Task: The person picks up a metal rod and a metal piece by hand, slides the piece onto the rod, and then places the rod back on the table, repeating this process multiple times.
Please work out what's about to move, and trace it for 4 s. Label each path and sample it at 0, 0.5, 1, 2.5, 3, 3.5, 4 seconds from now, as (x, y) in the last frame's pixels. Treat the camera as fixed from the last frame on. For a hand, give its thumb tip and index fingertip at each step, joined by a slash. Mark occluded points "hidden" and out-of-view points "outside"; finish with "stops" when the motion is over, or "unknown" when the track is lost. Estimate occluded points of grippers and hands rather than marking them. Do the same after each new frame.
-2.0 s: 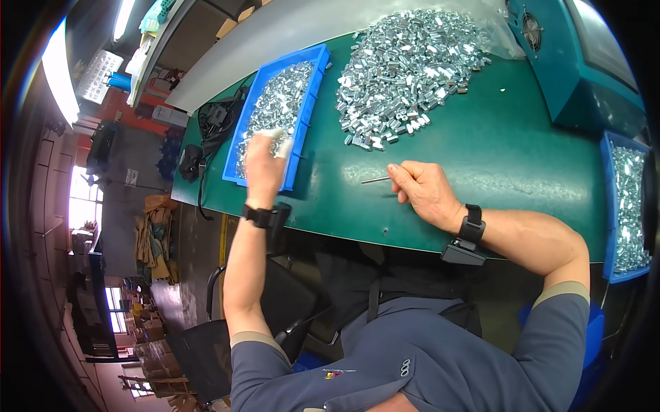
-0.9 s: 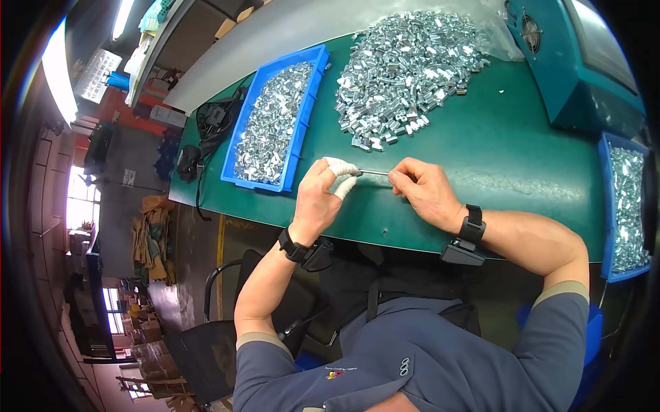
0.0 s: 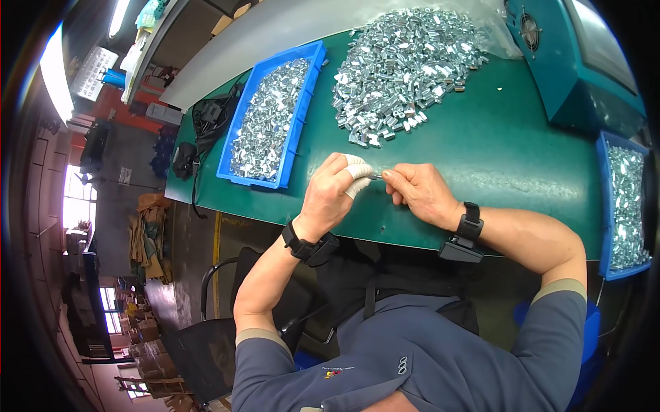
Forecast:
small silver metal sleeve: hidden hidden (342, 152) (376, 180) (371, 183) (371, 179) hidden
left hand: (365, 182)/(368, 171) (271, 143)/(266, 129) (336, 161)/(341, 146) (374, 188)/(376, 176) (372, 189)/(371, 178) (371, 183)/(367, 174) (284, 138)/(283, 126)
right hand: (385, 172)/(391, 194) (386, 168)/(390, 189) (385, 170)/(390, 191) (383, 173)/(390, 195) (385, 174)/(388, 184) (395, 165)/(402, 188) (396, 162)/(402, 185)

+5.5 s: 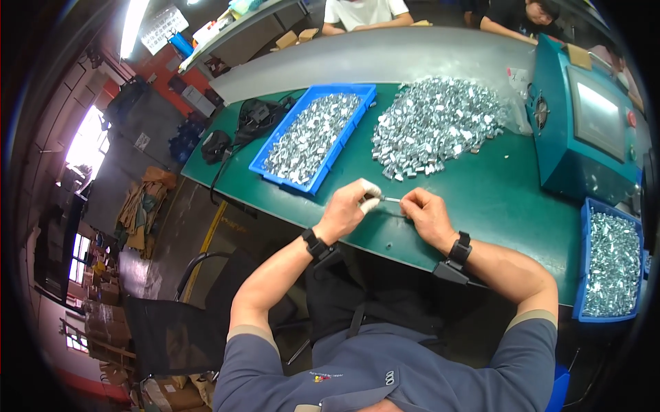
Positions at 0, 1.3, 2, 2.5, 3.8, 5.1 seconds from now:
thin metal rod: (392, 200) (392, 224) (398, 205) (375, 247) (372, 244) hidden
small silver metal sleeve: (379, 198) (386, 226) hidden hidden hidden hidden
left hand: (377, 202)/(377, 195) (387, 229)/(387, 224) (356, 187)/(356, 187) (430, 174)/(440, 153) (474, 123)/(475, 111) (505, 138)/(505, 121)
right hand: (402, 202)/(403, 207) (400, 221)/(402, 227) (412, 198)/(409, 208) (383, 232)/(386, 237) (377, 232)/(382, 236) (370, 232)/(372, 234)

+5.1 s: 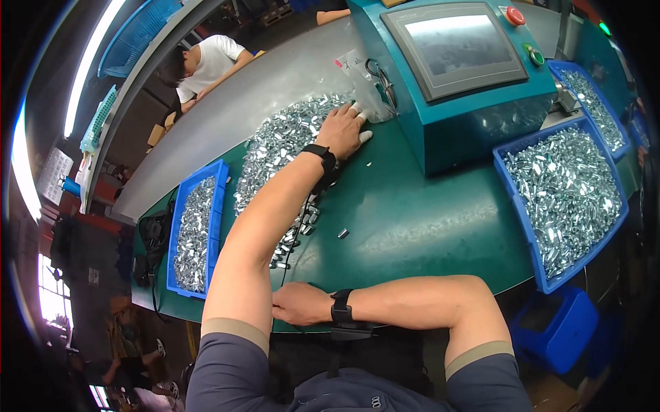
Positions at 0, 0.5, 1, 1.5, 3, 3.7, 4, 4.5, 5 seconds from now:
thin metal rod: hidden (275, 322) (276, 324) (277, 321) (281, 296) (283, 297) (281, 298) (283, 298) (283, 292)
left hand: (371, 133)/(364, 114) (356, 166)/(355, 158) (358, 227)/(361, 195) (327, 250)/(330, 240) (277, 308)/(273, 301) (269, 308)/(266, 302) (270, 308)/(266, 296) (273, 307)/(266, 302) (282, 307)/(275, 299)
right hand: (270, 311)/(277, 308) (272, 312)/(279, 309) (273, 313)/(281, 308) (275, 312)/(283, 307) (284, 283)/(292, 288) (287, 286)/(293, 290) (285, 286)/(292, 290) (288, 286)/(294, 290) (287, 281)/(293, 285)

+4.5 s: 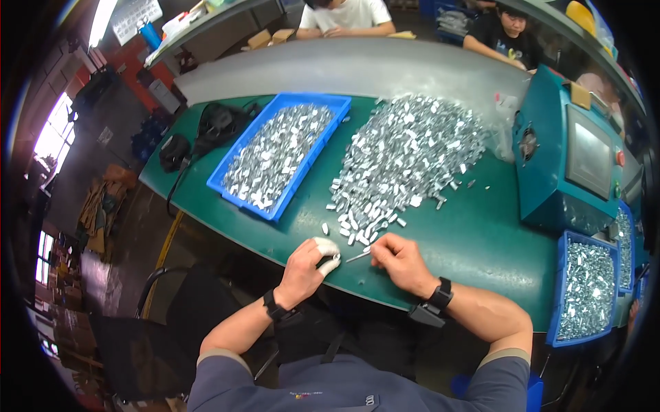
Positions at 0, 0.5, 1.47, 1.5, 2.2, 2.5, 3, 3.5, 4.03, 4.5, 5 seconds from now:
thin metal rod: (358, 256) (363, 251) (363, 257) (363, 257) (365, 260) (366, 259) (364, 244) (363, 242) (364, 247) (368, 248) (370, 249)
small silver metal sleeve: (336, 257) (349, 257) (358, 258) (358, 258) (360, 261) (360, 260) hidden hidden hidden hidden hidden
small silver metal sleeve: (325, 229) (325, 229) (325, 229) (325, 229) (325, 229) (325, 229) (325, 229) (328, 228) (356, 251) (363, 251) (366, 251)
left hand: (338, 260)/(336, 253) (349, 265)/(350, 254) (359, 264)/(359, 254) (359, 264)/(359, 255) (360, 264)/(358, 256) (360, 264)/(357, 257) (310, 224)/(309, 221) (328, 234)/(327, 223) (352, 257)/(357, 246) (360, 257)/(360, 246) (362, 258)/(361, 249)

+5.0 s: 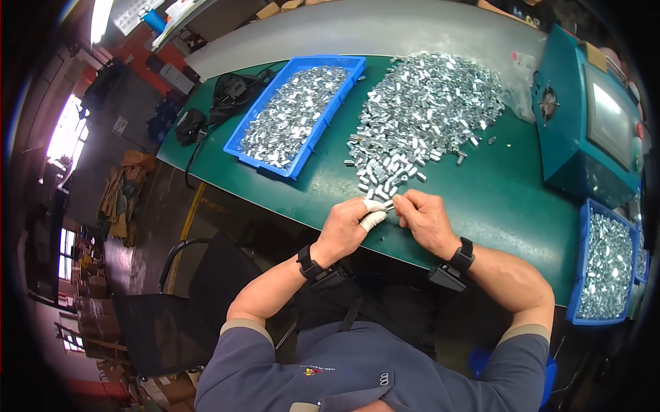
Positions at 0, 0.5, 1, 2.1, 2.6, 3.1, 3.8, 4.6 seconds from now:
small silver metal sleeve: hidden hidden hidden hidden hidden hidden (363, 188) (376, 204)
left hand: (383, 216)/(382, 207) (315, 161)/(313, 153) (348, 172)/(346, 166) (375, 210)/(377, 201) (378, 214)/(382, 207) (296, 142)/(293, 131) (358, 195)/(360, 189) (371, 206)/(372, 198)
right hand: (397, 198)/(399, 214) (405, 187)/(405, 209) (402, 190)/(402, 210) (397, 201)/(395, 210) (393, 203)/(396, 222) (404, 187)/(401, 211) (397, 196)/(398, 214) (397, 201)/(394, 210)

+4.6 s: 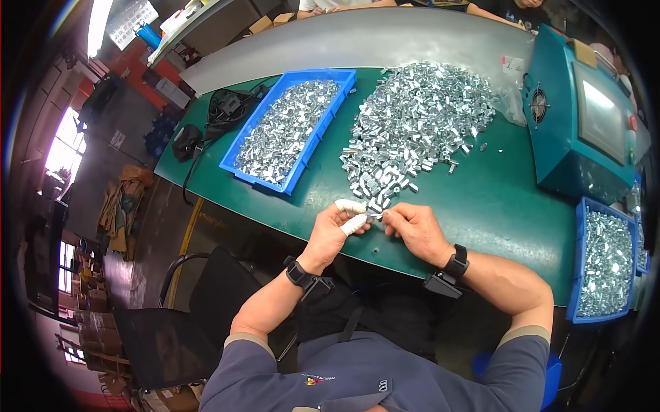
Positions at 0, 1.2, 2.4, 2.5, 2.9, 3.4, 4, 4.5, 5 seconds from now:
thin metal rod: (375, 215) (375, 222) (382, 222) (382, 221) (388, 204) (384, 198) (378, 202) (376, 211) (376, 214)
small silver metal sleeve: hidden hidden hidden hidden hidden hidden (351, 206) (364, 212) (366, 213)
left hand: (364, 218)/(364, 210) (365, 226)/(366, 219) (372, 225)/(375, 218) (372, 225)/(374, 217) (350, 212)/(350, 205) (352, 203)/(357, 186) (349, 212)/(348, 203) (362, 216)/(360, 207) (366, 219)/(363, 211)
right hand: (389, 212)/(386, 221) (378, 217)/(382, 230) (388, 217)/(390, 230) (388, 215)/(389, 227) (401, 199)/(397, 212) (401, 194)/(396, 207) (396, 202)/(392, 209) (391, 208)/(390, 215) (388, 208)/(392, 228)

